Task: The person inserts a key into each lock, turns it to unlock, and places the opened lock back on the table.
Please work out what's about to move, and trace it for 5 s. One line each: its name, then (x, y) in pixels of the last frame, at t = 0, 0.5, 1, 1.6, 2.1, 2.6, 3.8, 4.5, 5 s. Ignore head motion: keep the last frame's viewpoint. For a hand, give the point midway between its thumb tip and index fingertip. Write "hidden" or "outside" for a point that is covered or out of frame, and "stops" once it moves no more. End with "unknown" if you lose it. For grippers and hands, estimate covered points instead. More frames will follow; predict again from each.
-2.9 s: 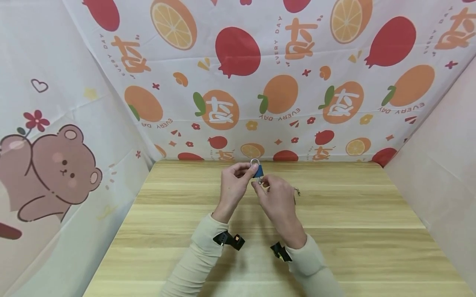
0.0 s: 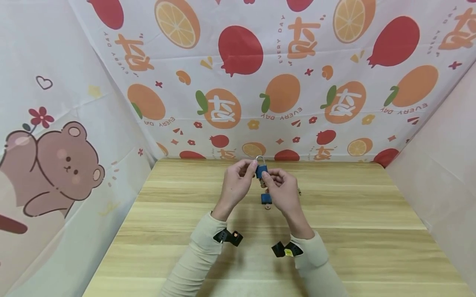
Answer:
blue padlock: (262, 171) (262, 172) (257, 175) (253, 177) (252, 178) (251, 178) (253, 176) (255, 174) (256, 172)
small silver key: (263, 183) (263, 184) (257, 187) (255, 190) (254, 191) (253, 191) (256, 188) (257, 187) (257, 184)
left hand: (246, 164) (245, 162) (248, 163) (244, 167) (241, 168) (243, 167) (244, 168) (241, 163) (241, 174)
right hand: (251, 173) (251, 175) (247, 178) (244, 180) (241, 181) (242, 181) (244, 179) (245, 177) (245, 175)

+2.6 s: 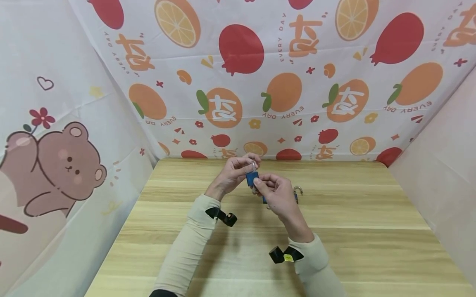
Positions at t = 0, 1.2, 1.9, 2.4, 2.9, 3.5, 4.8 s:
blue padlock: (252, 177) (255, 176) (257, 174) (257, 171) (256, 172) (250, 177) (244, 194)
small silver key: (254, 191) (257, 188) (258, 186) (259, 184) (257, 184) (250, 187) (244, 203)
left hand: (244, 167) (245, 167) (242, 162) (242, 174) (243, 175) (236, 181) (229, 196)
right hand: (243, 181) (245, 179) (246, 177) (247, 175) (245, 175) (239, 183) (232, 200)

